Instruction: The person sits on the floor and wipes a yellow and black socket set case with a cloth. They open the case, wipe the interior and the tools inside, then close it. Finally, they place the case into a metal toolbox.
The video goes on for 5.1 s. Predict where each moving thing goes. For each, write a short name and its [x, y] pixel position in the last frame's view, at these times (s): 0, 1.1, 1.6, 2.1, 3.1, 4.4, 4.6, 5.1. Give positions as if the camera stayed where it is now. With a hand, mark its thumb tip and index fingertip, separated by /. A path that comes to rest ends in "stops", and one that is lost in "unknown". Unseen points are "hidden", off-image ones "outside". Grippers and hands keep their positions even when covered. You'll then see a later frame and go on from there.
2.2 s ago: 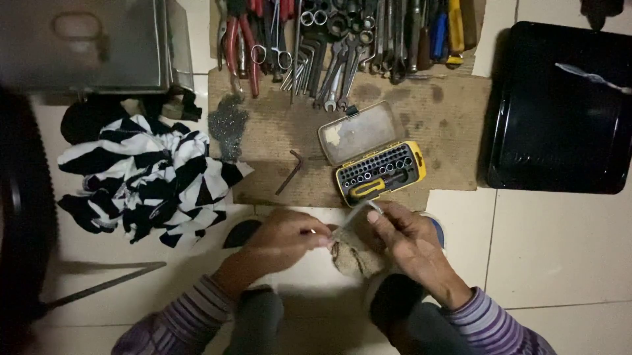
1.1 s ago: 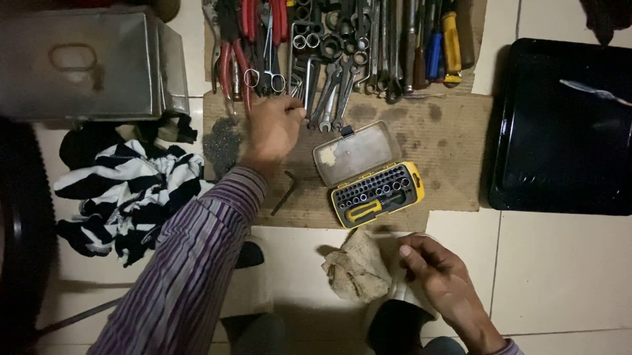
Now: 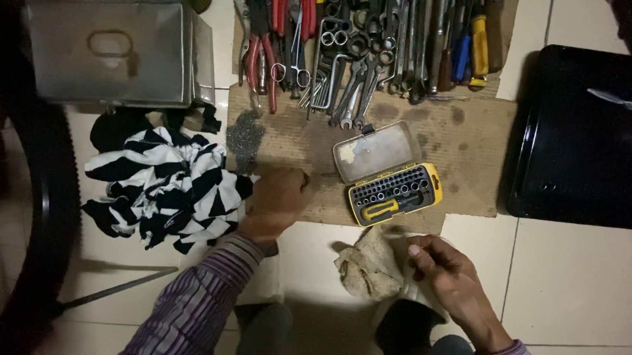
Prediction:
dark hex key: [304, 183] [320, 111] [337, 122] [395, 188] [380, 265] [381, 256] [367, 250] [356, 224]
beige wiping cloth: [369, 266] [369, 266] [361, 262] [421, 218] [405, 275] [400, 269] [407, 251] [387, 261]
left hand: [314, 183]/[294, 201] [321, 83]/[321, 86] [342, 98]/[340, 97] [390, 180]/[388, 186] [391, 277]/[387, 279] [388, 262]/[384, 252] [379, 237]/[376, 233] [371, 223]/[367, 232]
right hand: [412, 250]/[407, 254] [418, 254]/[414, 254] [387, 287]/[369, 257] [432, 233]/[427, 199] [410, 263]/[406, 261] [408, 243]/[397, 243] [428, 232]/[412, 220] [380, 263]/[385, 261]

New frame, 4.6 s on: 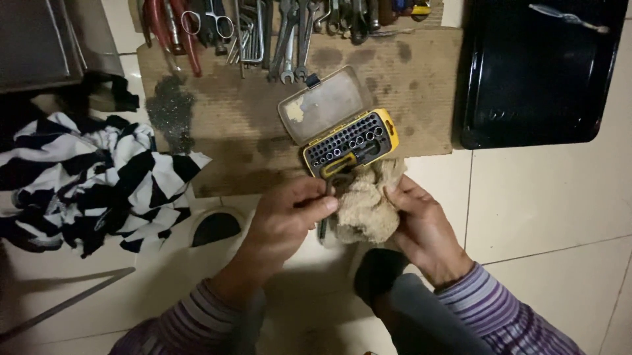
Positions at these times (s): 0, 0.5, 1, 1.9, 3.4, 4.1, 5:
dark hex key: [325, 212] [311, 188] [322, 192] [329, 186] [344, 204] [333, 212] [331, 203]
beige wiping cloth: [366, 205] [348, 219] [351, 224] [356, 228] [345, 218] stops
left hand: [335, 197]/[333, 192] [325, 183]/[325, 193] [327, 200]/[328, 214] [328, 185]/[320, 202] [347, 199]/[342, 198] [336, 219]/[336, 216] [333, 217]/[331, 215]
right hand: [384, 182]/[368, 173] [340, 223]/[345, 220] [351, 222]/[355, 227] [348, 210]/[333, 205] [371, 172]/[374, 179] [364, 143]/[364, 152] [376, 139]/[384, 123]

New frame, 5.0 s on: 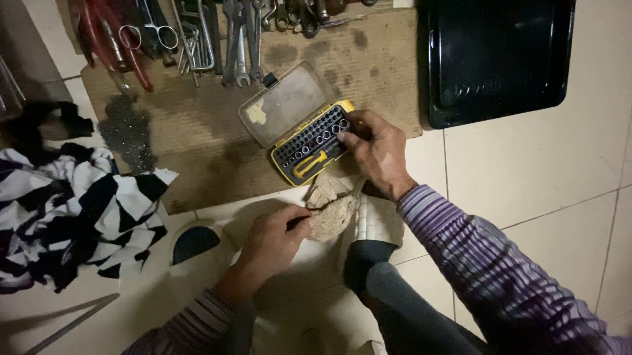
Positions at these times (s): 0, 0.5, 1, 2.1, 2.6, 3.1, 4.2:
left hand: [309, 216]/[308, 213] [308, 219]/[308, 215] [299, 188]/[298, 182] [298, 195]/[296, 188] [282, 173]/[286, 181] [305, 180]/[306, 164] [262, 131]/[254, 122]
right hand: [342, 131]/[348, 115] [333, 139]/[349, 123] [326, 155]/[341, 136] [309, 185]/[315, 167] [314, 192]/[311, 173] [300, 220]/[288, 183] [365, 123]/[356, 132]

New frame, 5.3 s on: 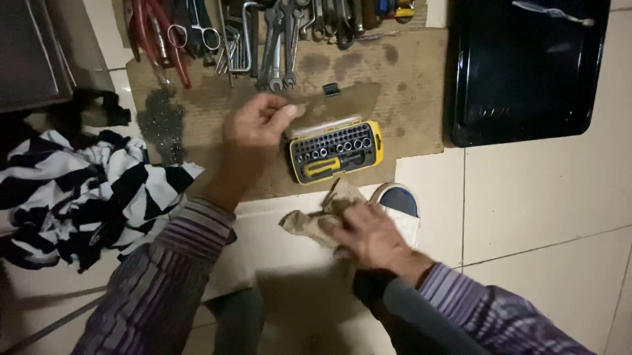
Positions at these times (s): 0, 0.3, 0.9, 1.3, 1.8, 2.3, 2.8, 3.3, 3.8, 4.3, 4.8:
beige wiping cloth: [324, 217] [334, 202] [290, 126] [288, 135] [394, 114] [393, 126] [404, 128] [350, 155] [307, 211] [346, 199] [338, 203]
left hand: [302, 111]/[294, 105] [268, 112]/[274, 119] [272, 103]/[281, 110] [259, 106]/[263, 114] [285, 119]/[276, 119] [294, 158]/[276, 142] [293, 162]/[282, 148] [298, 164]/[281, 144] [294, 163]/[279, 147] [291, 158]/[271, 144] [321, 194]/[315, 178]
right hand: [332, 255]/[328, 228] [348, 214]/[348, 194] [303, 138]/[307, 140] [299, 147]/[299, 140] [410, 118]/[416, 103] [402, 139]/[407, 129] [422, 145]/[426, 130] [348, 186]/[350, 177] [316, 239]/[312, 235] [354, 221]/[360, 210] [349, 222]/[343, 198]

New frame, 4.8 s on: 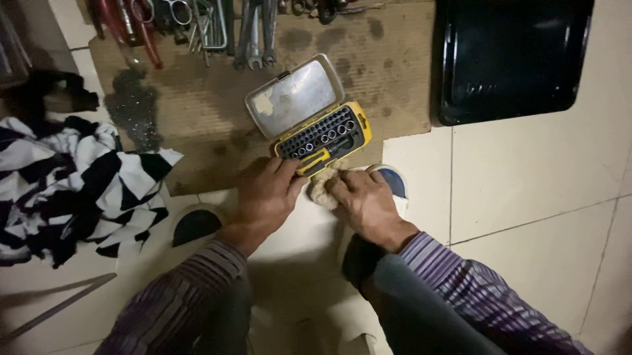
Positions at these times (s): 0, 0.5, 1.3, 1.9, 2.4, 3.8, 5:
beige wiping cloth: [325, 187] [334, 158] [328, 198] [327, 201] [327, 201] [324, 201] [373, 244]
yellow and black bit screwdriver: [320, 156] [320, 156] [320, 156] [324, 154] [320, 166] [285, 187] [355, 262]
left hand: [306, 178]/[299, 162] [304, 177]/[298, 172] [304, 180]/[298, 164] [305, 185]/[304, 162] [310, 181]/[305, 160] [281, 203]/[282, 191] [339, 249]/[342, 228]
right hand: [336, 205]/[329, 182] [337, 179]/[335, 154] [328, 182]/[334, 167] [332, 164]/[344, 143] [349, 157]/[354, 150] [327, 218]/[324, 193] [359, 222]/[350, 225]

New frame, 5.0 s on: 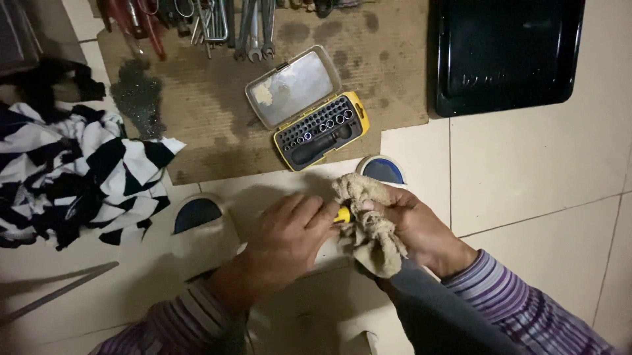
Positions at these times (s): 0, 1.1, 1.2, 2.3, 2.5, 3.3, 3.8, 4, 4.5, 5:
beige wiping cloth: [368, 223] [318, 201] [324, 205] [354, 183] [360, 172] [342, 197] [342, 198] [346, 197] [344, 191] [326, 229]
yellow and black bit screwdriver: [342, 214] [309, 186] [314, 197] [332, 199] [328, 188] [307, 210] [323, 210] [324, 202] [328, 208] [292, 255]
left hand: [335, 229]/[338, 209] [317, 202]/[316, 200] [329, 217]/[322, 211] [322, 189]/[322, 192] [305, 182]/[306, 185] [316, 212]/[311, 211] [329, 211]/[320, 218] [327, 210]/[321, 205] [327, 216]/[309, 233] [312, 259]/[301, 265]
right hand: [354, 201]/[346, 204] [303, 199]/[294, 190] [312, 207]/[302, 188] [339, 163]/[336, 164] [364, 153]/[348, 148] [352, 210]/[333, 186] [344, 211]/[343, 198] [320, 188]/[323, 185] [338, 203]/[351, 200] [361, 229]/[327, 219]

